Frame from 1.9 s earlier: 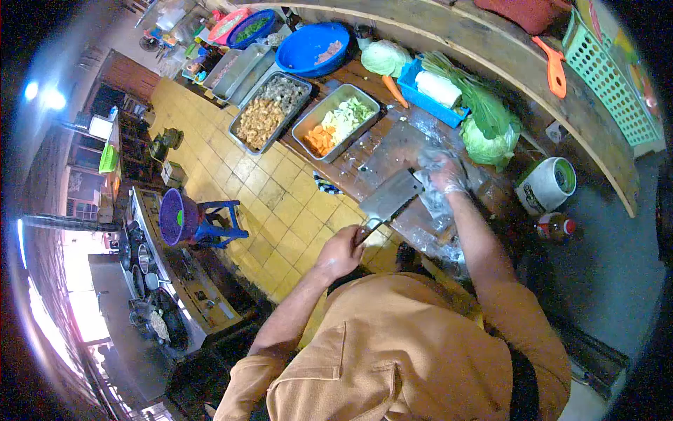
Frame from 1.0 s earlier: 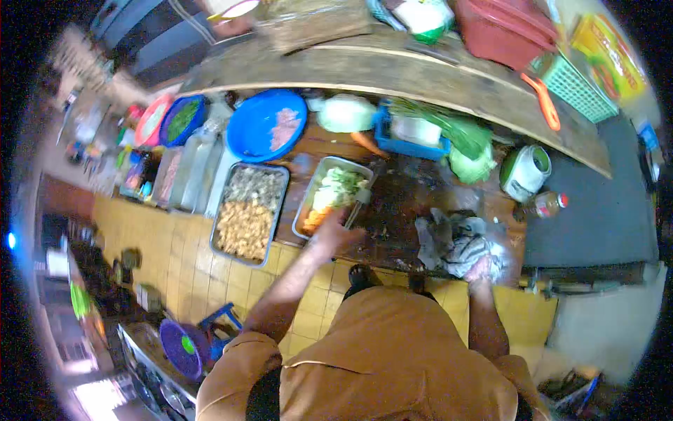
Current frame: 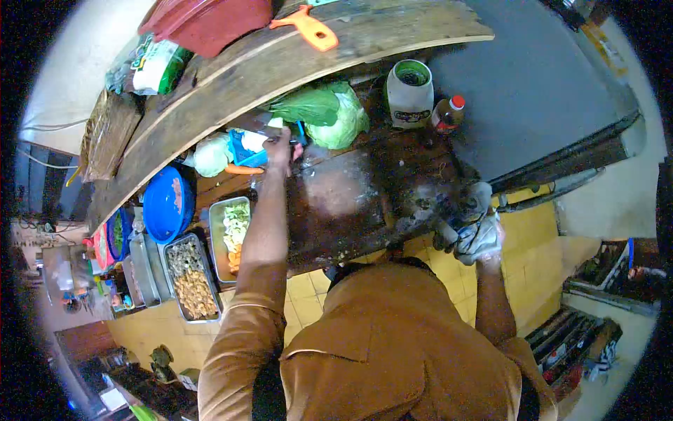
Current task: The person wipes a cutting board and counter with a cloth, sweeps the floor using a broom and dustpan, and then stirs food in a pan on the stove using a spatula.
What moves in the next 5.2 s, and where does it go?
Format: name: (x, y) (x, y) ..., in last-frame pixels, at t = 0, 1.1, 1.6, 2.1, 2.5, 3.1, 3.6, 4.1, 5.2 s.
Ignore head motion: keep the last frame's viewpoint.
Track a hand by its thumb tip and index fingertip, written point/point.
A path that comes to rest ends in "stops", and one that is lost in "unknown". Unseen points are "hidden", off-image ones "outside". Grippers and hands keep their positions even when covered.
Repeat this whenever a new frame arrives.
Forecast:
wooden-handled knife: hidden (361, 217) (318, 258) (306, 222) (287, 198) (260, 161) (268, 118) stops
grey cloth: (470, 223) (383, 184) (331, 247) (362, 216) (333, 230) (364, 203) (487, 194) (484, 159) (434, 186)
wooden cutting board with handle: (339, 195) (339, 195) (339, 195) (339, 195) (339, 195) (339, 195) (339, 195) (339, 195) (314, 212)
left hand: (286, 128)/(283, 135) (362, 273)/(352, 258) (312, 291)/(301, 272) (316, 274)/(300, 262) (309, 229)/(315, 218) (256, 173)/(274, 175) (273, 124)/(276, 123) (362, 218)/(361, 212) (310, 227)/(285, 199)
right hand: (491, 214)/(477, 199) (374, 159)/(372, 151) (347, 252)/(334, 244) (361, 179)/(359, 170) (337, 231)/(332, 221) (391, 187)/(391, 173) (525, 192)/(513, 165) (510, 152)/(497, 133) (436, 193)/(437, 172)

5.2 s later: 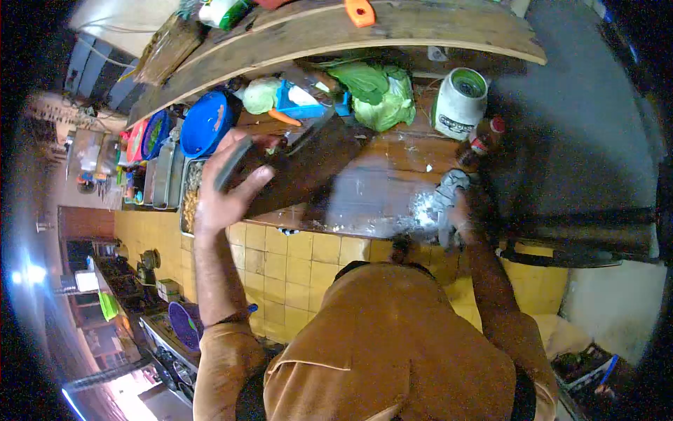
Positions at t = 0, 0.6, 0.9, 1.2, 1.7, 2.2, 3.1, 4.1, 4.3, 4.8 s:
grey cloth: (450, 202) (251, 257) (314, 218) (238, 215) (257, 253) (275, 267) (238, 238) (376, 167) (383, 185) (408, 202)
wooden cutting board with handle: (294, 163) (273, 255) (281, 252) (279, 262) (269, 272) (281, 264) (282, 276) (263, 324) (284, 338) (302, 388)
left hand: (279, 171)/(269, 141) (223, 263)/(199, 260) (226, 281)/(198, 272) (230, 288)/(198, 276) (185, 325)/(183, 277) (190, 307)/(199, 289) (204, 291)/(215, 274) (212, 343)/(213, 326) (242, 356)/(244, 345) (272, 396)/(272, 393)
right hand: (449, 209)/(459, 189) (284, 273)/(271, 254) (302, 227)/(306, 215) (258, 222)/(254, 209) (283, 265)/(269, 259) (299, 281)/(291, 264) (267, 240)/(268, 226) (378, 178)/(381, 160) (401, 180)/(404, 163) (415, 221)/(422, 210)

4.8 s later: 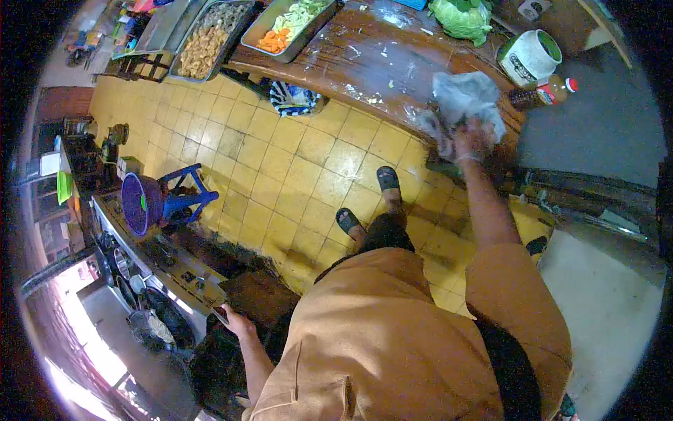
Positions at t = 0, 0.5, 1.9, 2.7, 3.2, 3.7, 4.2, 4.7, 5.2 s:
grey cloth: (465, 105) (361, 87) (471, 78) (343, 39) (343, 34) (338, 17) (436, 66) (280, 80) (493, 119)
wooden cutting board with handle: (258, 298) (281, 287) (228, 232) (239, 225) (246, 246) (255, 257) (233, 232) (215, 243) (224, 255)
left hand: (223, 302)/(222, 299) (236, 325)/(243, 318) (180, 247)/(193, 245) (185, 254)/(195, 250) (198, 274)/(206, 271) (208, 287)/(217, 283) (195, 255)/(203, 252) (180, 255)/(184, 254) (204, 260)/(194, 251)
right hand: (465, 126)/(475, 120) (382, 73)/(374, 60) (466, 95)/(482, 85) (356, 43)/(349, 35) (333, 19)/(331, 18) (325, 19)/(320, 10) (445, 76)/(451, 63) (287, 92)/(287, 89) (500, 124)/(507, 117)

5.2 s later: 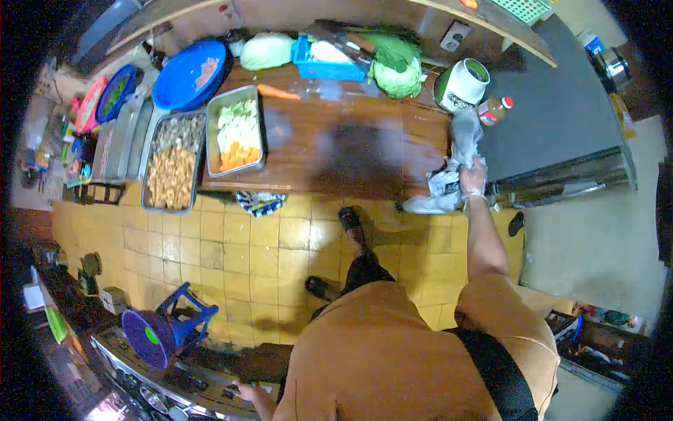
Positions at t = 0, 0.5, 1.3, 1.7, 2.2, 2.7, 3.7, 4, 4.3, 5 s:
grey cloth: (456, 163) (383, 119) (463, 151) (329, 156) (445, 135) (310, 147) (437, 143) (320, 129) (307, 167) (403, 98)
wooden cutting board with handle: (265, 364) (262, 316) (265, 323) (248, 323) (254, 343) (279, 344) (276, 353) (281, 365) (279, 361) (268, 297)
left hand: (249, 376)/(235, 372) (225, 342)/(229, 337) (225, 339)/(233, 332) (215, 345)/(219, 343) (223, 364)/(225, 362) (246, 382)/(250, 376) (253, 387)/(256, 383) (248, 390)/(250, 386) (248, 387)/(249, 382) (232, 332)/(235, 328)
right hand: (463, 165)/(466, 156) (364, 121)/(368, 109) (447, 156)/(451, 144) (325, 183)/(322, 168) (445, 150)/(460, 142) (327, 136)/(316, 129) (429, 152)/(444, 140) (321, 168)/(320, 158) (327, 170)/(320, 154) (404, 106)/(409, 98)

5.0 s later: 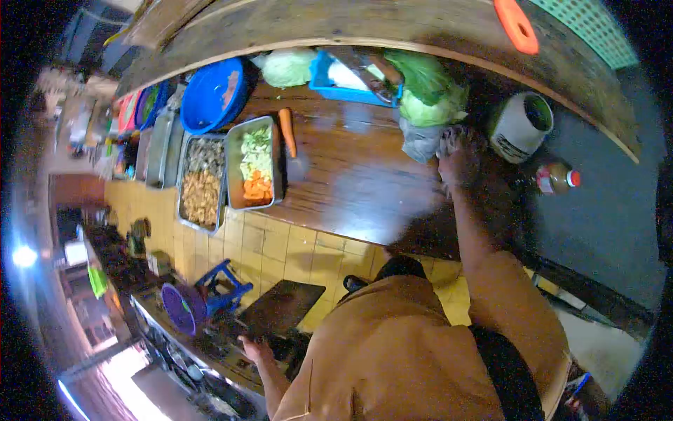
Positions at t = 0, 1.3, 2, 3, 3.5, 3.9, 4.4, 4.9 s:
grey cloth: (436, 142) (444, 225) (429, 228) (492, 138) (317, 146) (308, 221) hidden hidden
wooden cutting board with handle: (280, 308) (292, 355) (244, 329) (367, 196) (367, 196) hidden hidden hidden
left hand: (241, 337)/(246, 331) (270, 371)/(259, 370) (184, 379)/(183, 354) (317, 225)/(321, 226) (321, 376)/(325, 377) (318, 396)/(321, 394) (422, 392)/(422, 389) (458, 357)/(462, 352)
right hand: (435, 154)/(445, 141) (433, 253)/(437, 241) (447, 226)/(445, 211) (498, 164)/(514, 150) (334, 169)/(336, 150) (287, 285)/(290, 279) (267, 312)/(269, 308) (333, 391)/(333, 387)

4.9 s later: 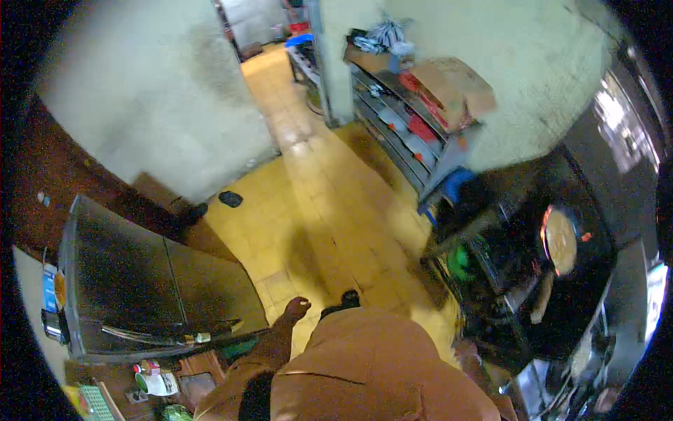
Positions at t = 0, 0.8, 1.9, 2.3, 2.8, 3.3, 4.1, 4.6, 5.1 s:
broom with grey handle: hidden hidden (192, 85) (192, 85) (192, 85) (192, 85) (192, 85) (182, 57) (184, 67)
left hand: (309, 306)/(306, 302) (250, 220)/(255, 225) (251, 112)/(254, 114) (246, 96)/(248, 97) (215, 80)/(216, 82) (214, 82)/(214, 85) (171, 60)/(171, 61) (173, 60)/(174, 59) (175, 66)/(177, 65)
right hand: (461, 342)/(458, 345) (395, 173)/(398, 175) (288, 61)/(289, 61) (245, 42)/(246, 44) (264, 55)/(266, 55) (224, 47)/(224, 47) (185, 50)/(185, 51) (181, 57)/(182, 58) (187, 62)/(186, 63)

